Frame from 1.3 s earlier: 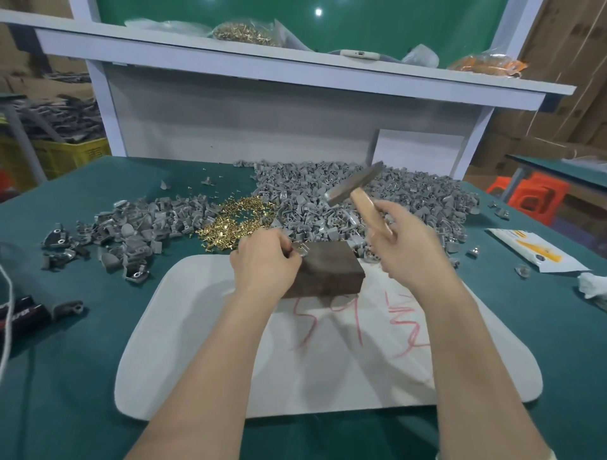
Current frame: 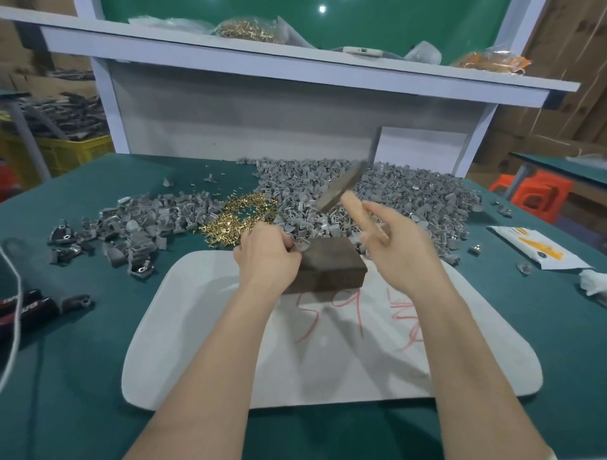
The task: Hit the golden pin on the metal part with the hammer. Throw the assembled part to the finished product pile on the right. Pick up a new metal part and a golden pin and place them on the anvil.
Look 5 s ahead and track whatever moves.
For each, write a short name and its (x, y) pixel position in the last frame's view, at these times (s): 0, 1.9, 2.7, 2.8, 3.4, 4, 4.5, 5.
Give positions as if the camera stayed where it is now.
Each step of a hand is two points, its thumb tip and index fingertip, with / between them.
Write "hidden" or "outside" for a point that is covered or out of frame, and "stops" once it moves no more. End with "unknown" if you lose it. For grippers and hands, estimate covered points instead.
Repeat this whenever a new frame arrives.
wooden-handled hammer: (366, 220) hidden hidden hidden (380, 283) (380, 283) (380, 283) hidden
small gray metal part: hidden (273, 199) (306, 247) (303, 243) (216, 188) (229, 185) (311, 246) (316, 251)
tiny golden pin: hidden hidden hidden hidden hidden hidden (328, 230) (318, 247)
left hand: (291, 245)/(296, 250) (272, 196)/(272, 180) (302, 243)/(305, 239) (297, 236)/(296, 236) (214, 193)/(209, 193) (227, 192)/(222, 190) (313, 241)/(314, 241) (311, 246)/(315, 245)
right hand: (364, 230)/(357, 200) (294, 220)/(289, 208) (315, 249)/(309, 246) (307, 241)/(304, 234) (234, 232)/(237, 238) (232, 226)/(234, 232) (330, 232)/(330, 230) (318, 243)/(316, 246)

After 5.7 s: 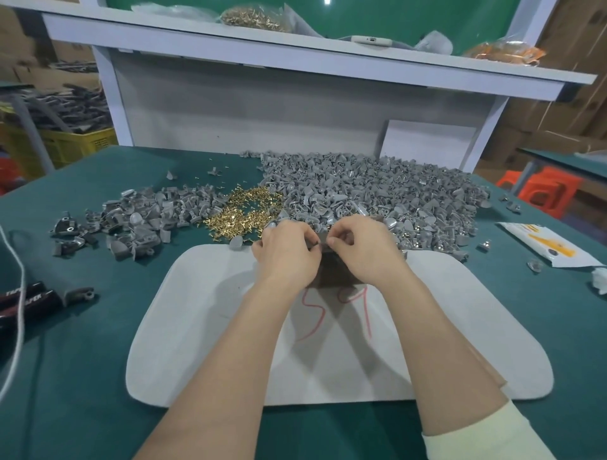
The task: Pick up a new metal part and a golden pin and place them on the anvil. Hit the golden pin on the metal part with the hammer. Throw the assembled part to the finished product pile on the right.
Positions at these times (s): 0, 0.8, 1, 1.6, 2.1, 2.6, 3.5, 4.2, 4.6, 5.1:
wooden-handled hammer: hidden (385, 265) (378, 252) (370, 221) (363, 237) (364, 223) hidden (399, 280) stops
small gray metal part: (322, 245) (325, 244) (319, 242) (308, 240) (307, 241) (306, 239) hidden hidden hidden hidden
small gray metal part: hidden hidden hidden hidden hidden hidden (345, 189) (316, 189) (297, 189) (224, 190)
tiny golden pin: (325, 241) (325, 242) (320, 240) (308, 238) (307, 239) (307, 237) hidden hidden hidden hidden
left hand: (317, 239)/(321, 240) (317, 240)/(321, 245) (309, 240)/(315, 246) (300, 236)/(300, 238) (298, 237)/(300, 239) (299, 235)/(302, 237) (297, 209)/(292, 196) (237, 200)/(230, 183) (292, 193)/(300, 196) (225, 190)/(222, 194)
right hand: (330, 237)/(327, 242) (372, 219)/(362, 219) (375, 260)/(386, 265) (365, 233)/(351, 191) (353, 245)/(334, 206) (361, 232)/(347, 192) (332, 188)/(333, 174) (243, 225)/(241, 228) (304, 180)/(293, 176) (282, 197)/(273, 194)

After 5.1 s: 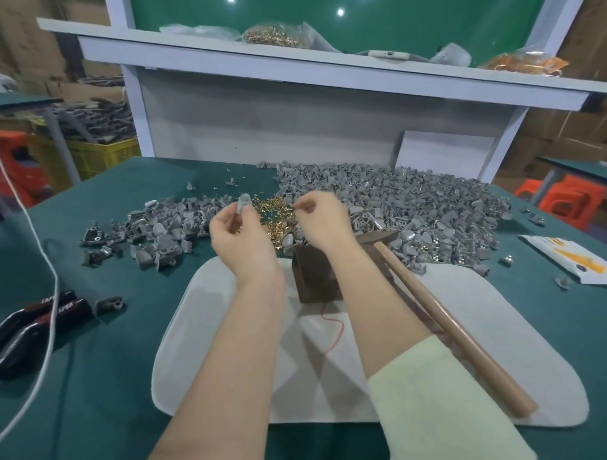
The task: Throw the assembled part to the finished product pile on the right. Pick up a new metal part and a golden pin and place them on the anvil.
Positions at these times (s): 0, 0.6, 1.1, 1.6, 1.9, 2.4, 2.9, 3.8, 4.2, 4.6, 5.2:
small gray metal part: (244, 202) (240, 203) (325, 223) (333, 250) (338, 237) (327, 245) (329, 253) (333, 254) (329, 253) (330, 253) (334, 252)
tiny golden pin: hidden hidden (343, 221) (345, 235) (342, 233) (341, 238) (331, 248) stops
left hand: (245, 202)/(242, 206) (240, 202)/(239, 201) (327, 221)/(320, 216) (336, 248)/(329, 245) (334, 238)/(339, 238) (330, 240)/(326, 231) (329, 251)/(331, 247) (327, 251)/(327, 255) stops
right hand: (299, 209)/(290, 205) (254, 238)/(258, 246) (346, 222)/(341, 220) (347, 242)/(341, 232) (342, 240)/(340, 226) (342, 233)/(341, 238) (334, 245)/(332, 247) (341, 242)/(334, 253) (334, 244)/(333, 255) (335, 245)/(332, 250) (346, 232)/(339, 236)

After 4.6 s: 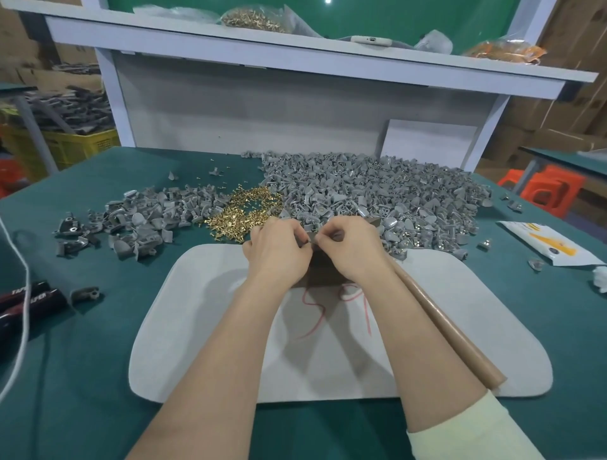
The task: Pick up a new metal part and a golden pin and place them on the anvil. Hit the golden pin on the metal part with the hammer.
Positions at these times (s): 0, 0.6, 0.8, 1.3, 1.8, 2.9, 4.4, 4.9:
wooden-handled hammer: (417, 294) (417, 294) (378, 253) (363, 221) (345, 230) (341, 231) (385, 280) (385, 280)
small gray metal part: (313, 241) (317, 240) (310, 239) (302, 237) (296, 239) (296, 238) hidden hidden
tiny golden pin: (315, 238) (317, 238) (310, 237) (302, 235) (296, 237) (296, 236) hidden hidden
left hand: (310, 239)/(310, 239) (306, 239)/(308, 243) (302, 238)/(306, 242) (295, 234)/(296, 237) (290, 232)/(288, 235) (287, 232)/(284, 233) (232, 148)/(227, 127) (242, 163)/(234, 140)
right hand: (318, 233)/(315, 238) (328, 220)/(322, 224) (367, 233)/(382, 253) (358, 217)/(354, 207) (333, 228)/(318, 201) (327, 230)/(312, 202) unknown

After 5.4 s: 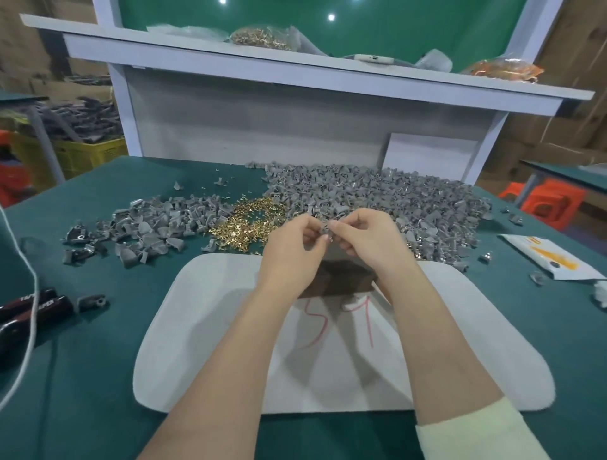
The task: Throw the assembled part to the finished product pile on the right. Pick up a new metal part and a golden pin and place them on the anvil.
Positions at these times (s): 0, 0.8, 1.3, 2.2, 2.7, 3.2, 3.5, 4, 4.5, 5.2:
small gray metal part: (325, 230) (228, 188) (234, 189) (246, 188) (281, 191) (323, 240) (323, 227) (319, 238) (318, 251) (317, 249)
tiny golden pin: hidden hidden hidden hidden (290, 203) (337, 224) (327, 225) (330, 234) (322, 247) (319, 246)
left hand: (327, 234)/(326, 231) (228, 193)/(222, 193) (232, 193)/(226, 191) (244, 192)/(240, 190) (274, 195)/(274, 194) (325, 237)/(323, 230) (319, 231)/(326, 232) (323, 238)/(317, 231) (314, 253)/(318, 252) (307, 249)/(317, 252)
right hand: (326, 222)/(333, 231) (235, 235)/(236, 240) (238, 236)/(238, 236) unknown

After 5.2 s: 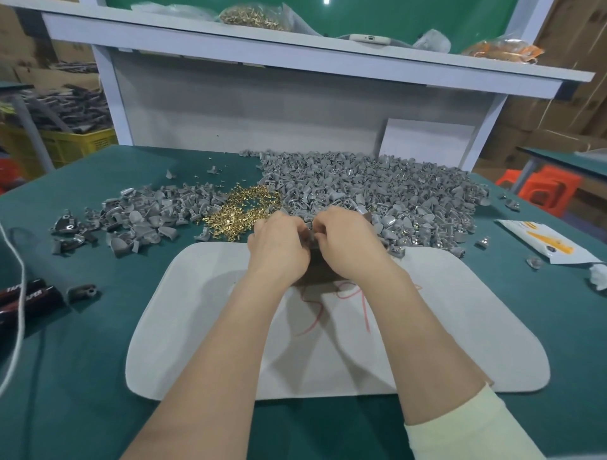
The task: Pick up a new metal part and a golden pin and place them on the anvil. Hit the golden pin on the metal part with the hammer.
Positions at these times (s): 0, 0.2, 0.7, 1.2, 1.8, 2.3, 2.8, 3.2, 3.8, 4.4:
wooden-handled hammer: hidden hidden (378, 260) (377, 217) (353, 203) (344, 210) (338, 215) (335, 219) (333, 220) (341, 219)
small gray metal part: (312, 236) (312, 237) (313, 240) (303, 238) (298, 235) (298, 235) (296, 235) (312, 238) (314, 237) (317, 239)
tiny golden pin: (314, 233) (313, 234) (313, 238) (303, 236) (298, 233) (298, 233) (296, 233) hidden hidden (317, 237)
left hand: (302, 236)/(312, 239) (303, 237)/(311, 241) (301, 238)/(305, 240) (295, 234)/(297, 238) (290, 229)/(287, 235) (291, 228)/(285, 233) (289, 229)/(284, 232) (308, 237)/(309, 243) (313, 234)/(310, 240) (307, 236)/(308, 238)
right hand: (320, 229)/(314, 232) (321, 231)/(316, 233) (368, 231)/(369, 246) (364, 197)/(376, 217) (343, 196)/(333, 174) (332, 203)/(323, 183) (330, 208)/(312, 182) (315, 228)/(311, 220) (321, 227)/(313, 217) (330, 221)/(323, 231)

